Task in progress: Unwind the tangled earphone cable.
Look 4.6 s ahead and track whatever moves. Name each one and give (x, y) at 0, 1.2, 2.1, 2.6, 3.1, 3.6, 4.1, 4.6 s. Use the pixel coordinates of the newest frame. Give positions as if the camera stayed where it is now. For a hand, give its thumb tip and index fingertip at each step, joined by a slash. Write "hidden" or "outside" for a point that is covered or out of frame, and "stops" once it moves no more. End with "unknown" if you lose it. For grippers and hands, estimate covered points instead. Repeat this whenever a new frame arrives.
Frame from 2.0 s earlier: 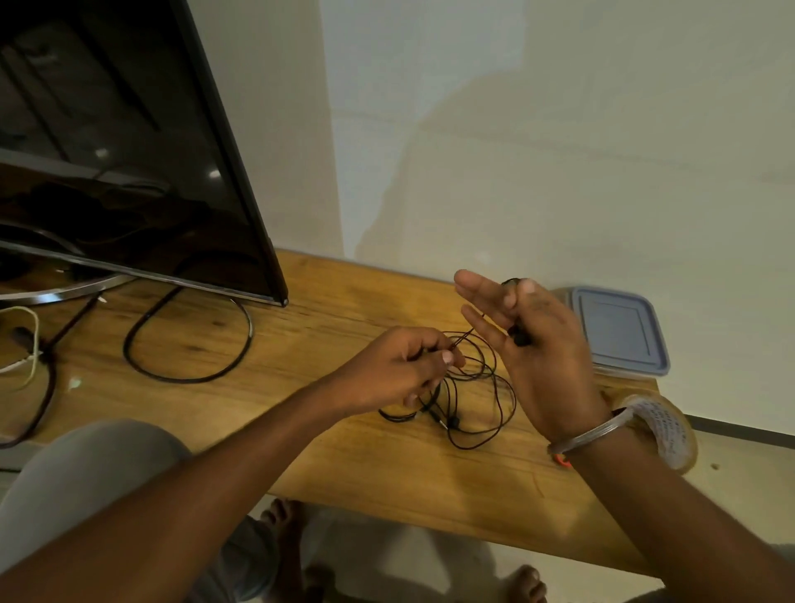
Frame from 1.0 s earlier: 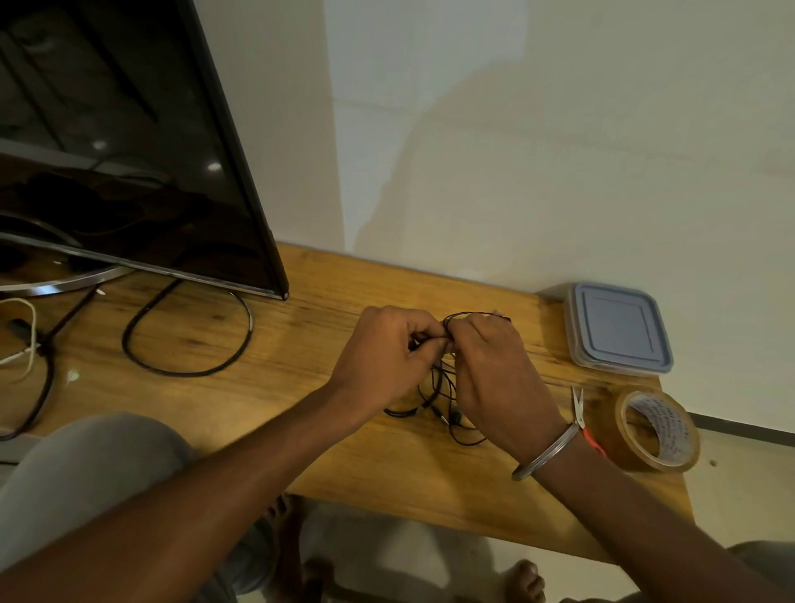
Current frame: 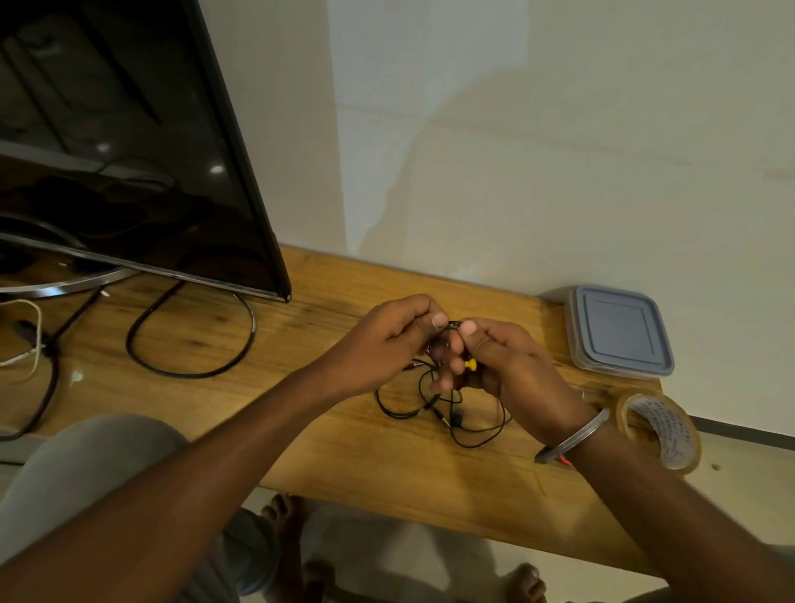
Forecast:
black earphones with yellow tips: (457, 348) (527, 292) (474, 316) (473, 346) (531, 301) (470, 322) (488, 338) (498, 325)
left hand: (443, 318)/(445, 340) (449, 339)/(468, 346) (454, 319)/(459, 340) (435, 296)/(448, 304) (455, 340)/(470, 358) (446, 310)/(450, 326) (455, 315)/(474, 329) (455, 340)/(478, 345)
right hand: (457, 322)/(449, 356) (555, 260)/(538, 271) (465, 327)/(461, 344) (475, 321)/(476, 344) (554, 273)/(545, 281) (462, 336)/(458, 350) (503, 307)/(502, 329) (507, 289)/(492, 296)

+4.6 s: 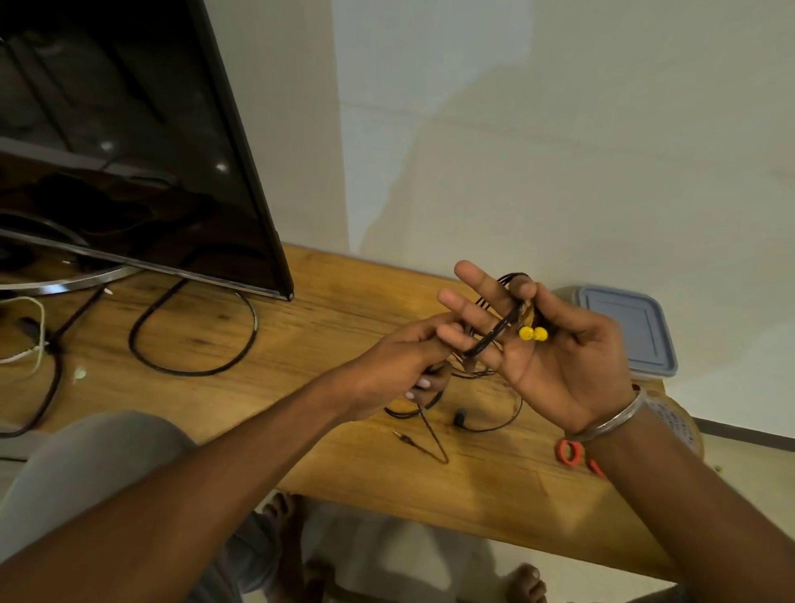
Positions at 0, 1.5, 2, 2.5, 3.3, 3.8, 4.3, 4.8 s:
black earphones with yellow tips: (501, 326) (489, 334) (504, 321) (488, 341) (525, 370) (470, 375) (445, 385) (457, 380)
plain black earphones: (435, 398) (435, 398) (435, 398) (435, 398) (449, 366) (380, 303) (374, 318) (374, 318)
left hand: (457, 340)/(481, 345) (453, 342)/(460, 348) (459, 345)/(459, 344) (466, 345)/(441, 316) (476, 451)/(500, 429) (417, 365)/(407, 325) (435, 387)/(453, 375) (419, 348)/(440, 340)
right hand: (510, 289)/(495, 296) (514, 304)/(521, 319) (520, 294)/(510, 306) (495, 314)/(493, 325) (510, 338)/(501, 346) (456, 394)/(459, 400) (436, 416)/(436, 409) (455, 368)/(455, 384)

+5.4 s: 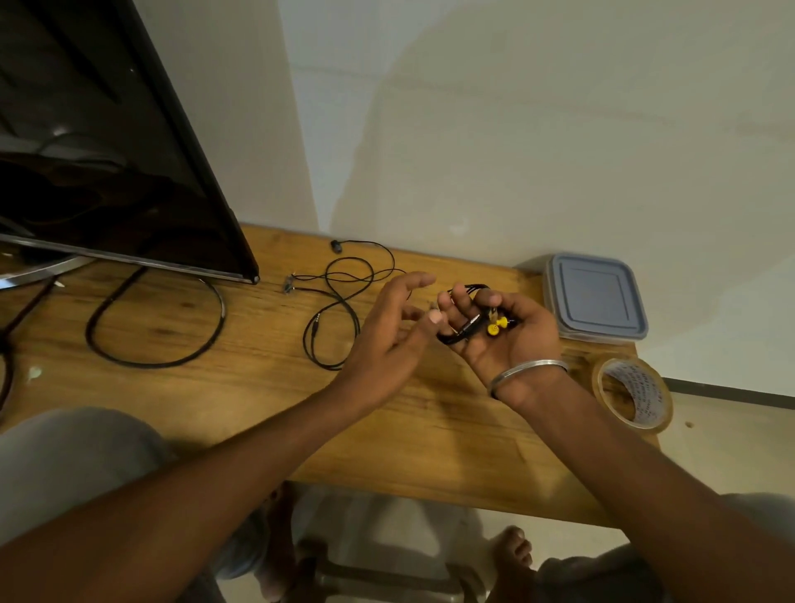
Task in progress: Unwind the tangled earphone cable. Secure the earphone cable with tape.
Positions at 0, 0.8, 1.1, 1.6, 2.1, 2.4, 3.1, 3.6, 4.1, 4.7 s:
black earphones with yellow tips: (477, 321) (469, 320) (464, 327) (460, 329) (463, 330) (430, 345) (413, 369) (419, 386) (441, 392) (441, 392)
roll of brown tape: (627, 394) (627, 394) (627, 394) (627, 394) (627, 394) (627, 394) (627, 394) (627, 394) (631, 409) (601, 385)
left hand: (438, 311)/(434, 278) (441, 321)/(445, 292) (444, 330)/(455, 325) (444, 368)/(449, 349) (436, 348)/(442, 335) (403, 372)/(414, 380) (408, 371)/(421, 354) (414, 351)/(418, 349) (433, 337)/(436, 347) (450, 351)/(451, 360)
right hand: (484, 297)/(489, 304) (470, 291)/(471, 303) (466, 300)/(465, 310) (463, 303)/(461, 311) (461, 308)/(456, 318) (420, 379)/(421, 372) (413, 395)/(418, 391) (417, 377)/(426, 381) (599, 379)/(608, 376) (601, 414)/(623, 408)

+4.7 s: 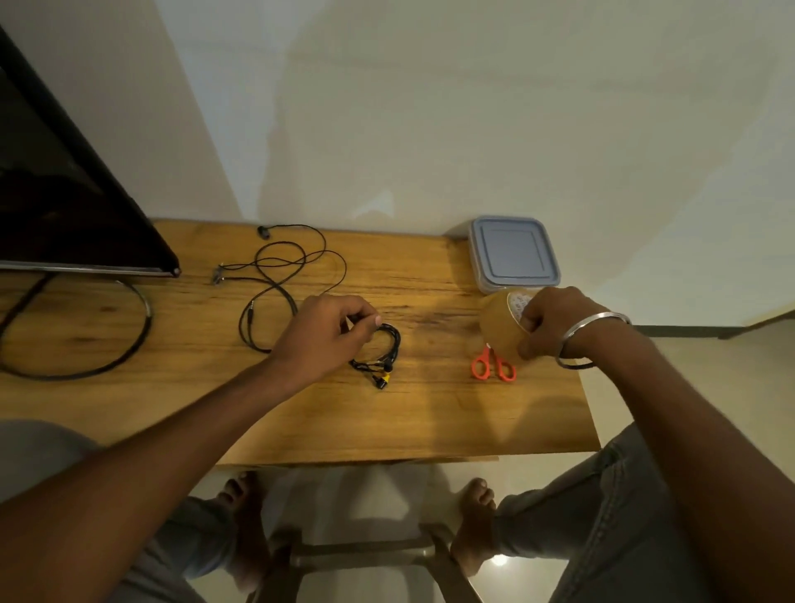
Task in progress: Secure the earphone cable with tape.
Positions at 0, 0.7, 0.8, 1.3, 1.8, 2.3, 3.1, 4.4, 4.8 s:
roll of brown tape: (512, 323) (404, 319) (403, 317) (409, 300) (431, 287) (419, 276) (414, 254) (395, 231) (395, 231)
orange-handled scissors: (492, 357) (492, 357) (492, 357) (492, 357) (492, 357) (492, 357) (477, 342) (353, 265) (357, 266)
left hand: (380, 315)/(383, 324) (375, 306)/(377, 303) (373, 305)/(375, 304) (344, 283)/(354, 288) (360, 272)/(369, 273) (354, 268)/(356, 265) (362, 262)/(365, 259) (344, 261)/(346, 261) (339, 263)/(338, 259)
right hand: (523, 354)/(539, 344) (436, 355)/(431, 334) (436, 351)/(431, 330) (447, 322)/(435, 299) (454, 308)/(451, 286) (470, 287)/(476, 270) (478, 365)/(492, 344) (371, 267)/(356, 288) (368, 275)/(368, 285)

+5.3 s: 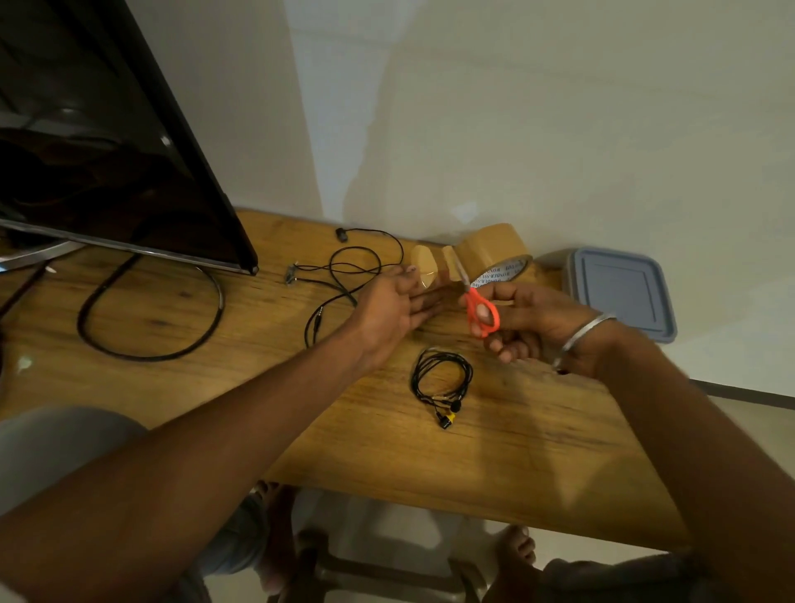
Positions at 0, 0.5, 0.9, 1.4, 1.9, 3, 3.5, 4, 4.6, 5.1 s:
orange-handled scissors: (475, 298) (526, 354) (549, 362) stops
small piece of brown tape: (425, 265) (423, 261) (455, 272) (466, 326) (489, 312) hidden (448, 357) (444, 361) (454, 343) (442, 349)
left hand: (416, 277)/(433, 274) (417, 272)/(426, 269) (441, 274)/(445, 280) (460, 317)/(463, 317) (439, 305)/(436, 306) (443, 346)/(438, 347) (444, 346)/(440, 344) (440, 351)/(438, 352) (456, 356)/(457, 332) (440, 355)/(443, 361)
right hand: (476, 321)/(461, 311) (544, 370)/(542, 348) (485, 297)/(485, 278) (478, 325)/(476, 317) (498, 308)/(497, 310) (443, 365)/(449, 352) (458, 351)/(453, 352) (448, 356)/(452, 348) (454, 362)/(458, 345) (451, 359)/(449, 346)

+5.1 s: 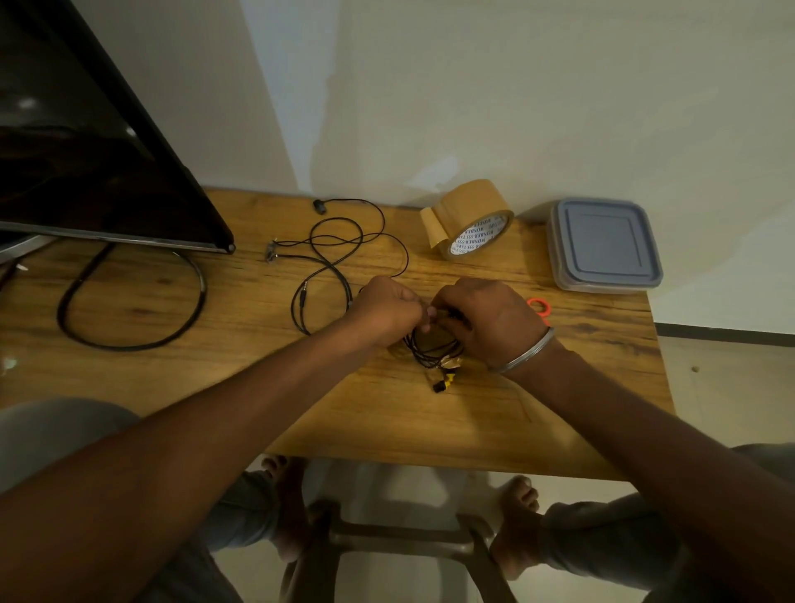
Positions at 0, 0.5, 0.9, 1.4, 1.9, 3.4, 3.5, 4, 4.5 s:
plain black earphones: (332, 261) (332, 261) (332, 261) (340, 242) (352, 253) (401, 286) (402, 287) (409, 281) (412, 285)
left hand: (429, 319)/(432, 324) (432, 320)/(440, 318) (428, 321)/(432, 322) (387, 291)/(370, 295) (358, 290)/(358, 298) (427, 306)/(437, 281) (419, 290)/(429, 263) (400, 264)/(411, 254) (409, 271)/(422, 266)
right hand: (440, 322)/(437, 309) (451, 332)/(453, 322) (450, 332)/(438, 322) (447, 306)/(444, 294) (447, 319)/(440, 320) (429, 292)/(423, 278) (430, 288)/(424, 272) (455, 266)/(453, 257) (428, 287)/(427, 267)

